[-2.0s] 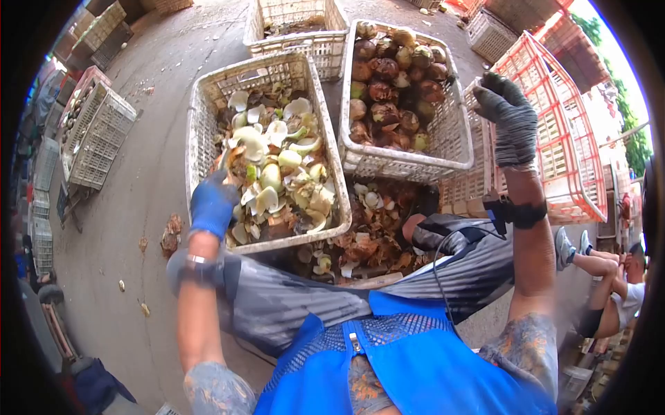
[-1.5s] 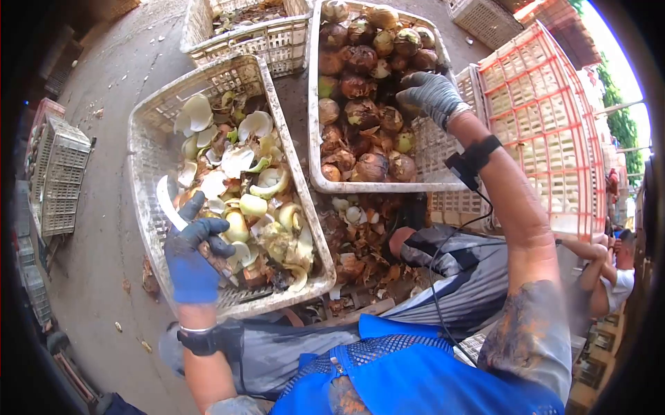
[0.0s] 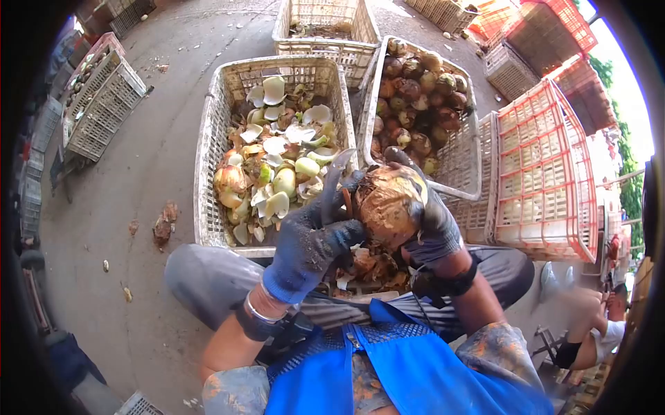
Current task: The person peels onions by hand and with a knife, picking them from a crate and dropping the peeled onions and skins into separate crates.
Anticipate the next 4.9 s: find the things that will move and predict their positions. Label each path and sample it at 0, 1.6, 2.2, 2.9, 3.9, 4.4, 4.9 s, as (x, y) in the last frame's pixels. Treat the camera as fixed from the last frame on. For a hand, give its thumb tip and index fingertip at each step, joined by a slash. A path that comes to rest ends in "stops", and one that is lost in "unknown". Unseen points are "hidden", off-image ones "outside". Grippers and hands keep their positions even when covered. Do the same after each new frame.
curved peeling knife: (334, 182) (369, 234) (340, 245) hidden hidden (357, 254) (345, 222)
large yellow onion: (389, 204) (400, 251) (368, 255) (353, 241) (390, 240) (388, 246) (375, 246)
left hand: (368, 233)/(357, 182) (350, 250)/(370, 220) (341, 263)/(345, 235) (310, 223)/(304, 206) (317, 233)/(322, 213) (329, 255)/(349, 229) (344, 251)/(346, 218)
right hand: (409, 209)/(380, 162) (391, 261)/(384, 229) (372, 254)/(369, 230) (366, 243)/(356, 211) (421, 226)/(384, 198) (416, 235)/(377, 202) (411, 234)/(372, 207)

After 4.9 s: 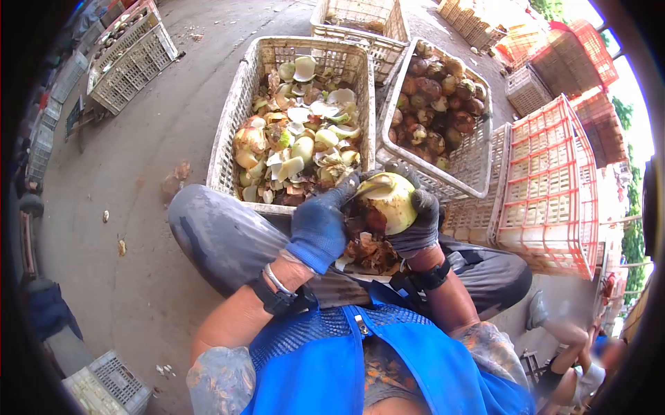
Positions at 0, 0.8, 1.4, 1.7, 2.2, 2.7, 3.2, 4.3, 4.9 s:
curved peeling knife: (359, 183) (350, 183) (313, 160) (303, 159) (354, 199) (323, 162) hidden (374, 196) (354, 187)
large yellow onion: (386, 203) (379, 226) (378, 195) (421, 182) (424, 179) (391, 197) (379, 207) (402, 190) (390, 205)
left hand: (353, 212)/(360, 178) (362, 208)/(361, 199) (341, 199)/(345, 202) (315, 170)/(315, 157) (355, 205)/(361, 190) (337, 174)/(334, 164) (359, 179)/(351, 169) (360, 199)/(374, 169) (311, 181)/(316, 168)
right hand: (422, 193)/(386, 168) (398, 214)/(359, 189) (390, 191)/(388, 163) (442, 179)/(428, 166) (451, 169)/(425, 162) (415, 183)/(390, 182) (408, 195)/(388, 188) (432, 185)/(405, 167) (408, 201)/(397, 169)

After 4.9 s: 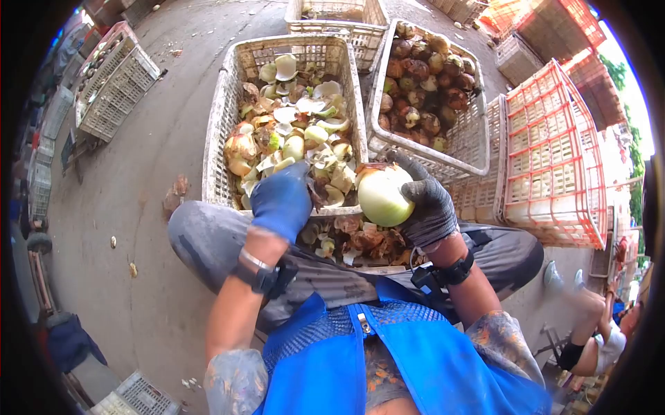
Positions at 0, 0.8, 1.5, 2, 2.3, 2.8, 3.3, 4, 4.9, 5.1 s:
curved peeling knife: (345, 182) (326, 175) (317, 177) (310, 160) (326, 178) (351, 206) (388, 191) (326, 167) (326, 137) (325, 137)
large yellow onion: (386, 196) (369, 207) (363, 185) (384, 179) (395, 171) (418, 185) (393, 192) (571, 141) hidden hidden
left hand: (303, 180)/(307, 167) (322, 206)/(331, 184) (334, 182)/(326, 164) (312, 161)/(307, 134) (363, 199)/(361, 155) (361, 243)/(360, 205) (356, 196)/(360, 152) (318, 184)/(326, 162) (327, 154)/(329, 128) (324, 154)/(327, 128)
right hand: (403, 190)/(389, 157) (376, 213)/(369, 157) (389, 180)/(363, 160) (388, 193)/(392, 150) (415, 191)/(401, 137) (446, 190)/(416, 153) (412, 197)/(397, 153) (577, 166)/(544, 133) (405, 121)/(404, 112) (401, 116)/(403, 108)

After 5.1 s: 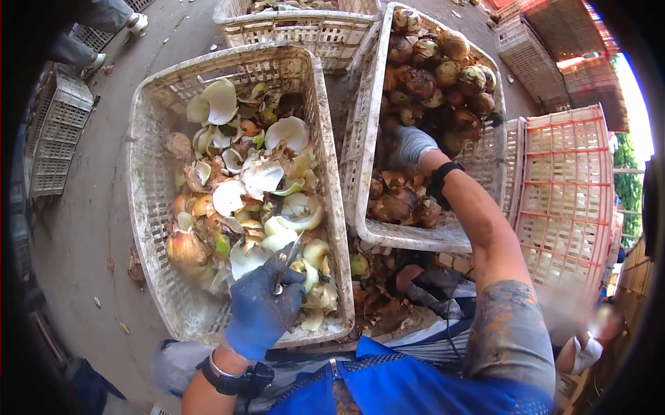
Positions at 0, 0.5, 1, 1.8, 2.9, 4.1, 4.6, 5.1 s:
curved peeling knife: (289, 259) (342, 362) (356, 413) (242, 317) (350, 401) (323, 336) (346, 360) (248, 296)
small dark-skinned onion: hidden (374, 376) (374, 398) (418, 390) (393, 393) (373, 382) (363, 378) (395, 389)
left hand: (291, 289)/(290, 245) (357, 381)/(331, 350) (327, 407)/outside (269, 341)/(251, 320) (320, 403)/(341, 398) (329, 357)/(331, 335) (314, 356)/(318, 343) (292, 328)/(285, 304)
right hand: (392, 157)/(395, 138) (418, 391)/(368, 342) outside/(381, 356) outside/(440, 334) outside/(390, 360) (382, 398)/(370, 356) (363, 398)/(367, 338) (415, 412)/(408, 347)

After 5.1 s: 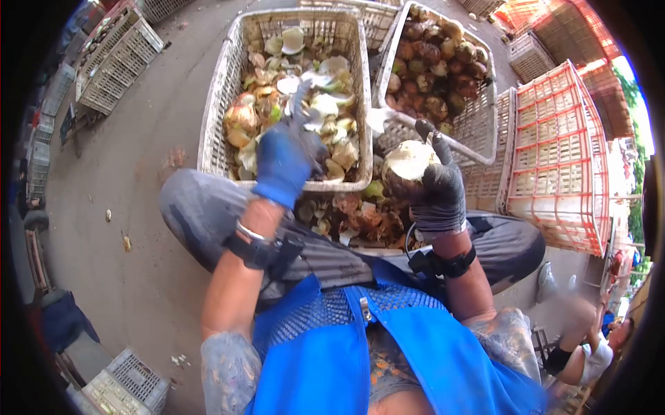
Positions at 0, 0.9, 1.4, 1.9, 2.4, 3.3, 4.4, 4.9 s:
curved peeling knife: (298, 106) (354, 165) (327, 128) (321, 108) (349, 119) (303, 88) (349, 141) (303, 126)
small dark-skinned onion: (410, 168) (432, 128) (404, 140) (373, 155) (377, 154) (380, 164) (379, 153) (386, 156)
left hand: (322, 145)/(320, 130) (353, 185)/(357, 158) (355, 144)/(351, 126) (349, 133)/(353, 125) (363, 142)/(348, 103) (320, 113)/(304, 82) (352, 167)/(355, 137) (308, 154)/(308, 142)
right hand: (433, 169)/(416, 126) (424, 138)/(441, 104) (414, 142)/(410, 116) (397, 147)/(373, 127) (397, 140)/(374, 126) (397, 159)/(371, 135) (391, 154)/(377, 122) (401, 158)/(382, 123)

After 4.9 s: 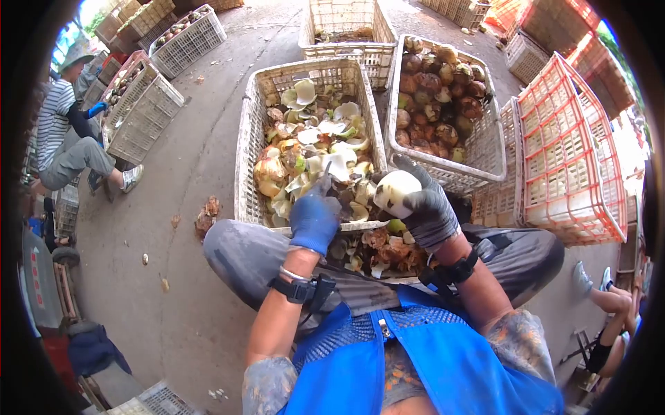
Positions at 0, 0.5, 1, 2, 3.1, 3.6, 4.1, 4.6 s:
curved peeling knife: (325, 174) (367, 217) (373, 215) (388, 210) hidden (374, 217) (306, 172) (328, 143)
small dark-skinned onion: (398, 194) (410, 181) (402, 192) (409, 185) (386, 219) (393, 210) (536, 127) hidden
left hand: (333, 199)/(332, 188) (376, 251)/(378, 221) (348, 202)/(343, 165) (365, 224)/(372, 190) (342, 205)/(345, 172) (357, 220)/(369, 188) (330, 196)/(323, 172) (347, 165)/(341, 149)
right hand: (409, 194)/(391, 164) (427, 177)/(410, 164) (414, 193)/(404, 159) (405, 202)/(402, 167) (375, 235)/(385, 193) (379, 227)/(390, 190) (556, 149)/(522, 126) (477, 91)/(475, 87)

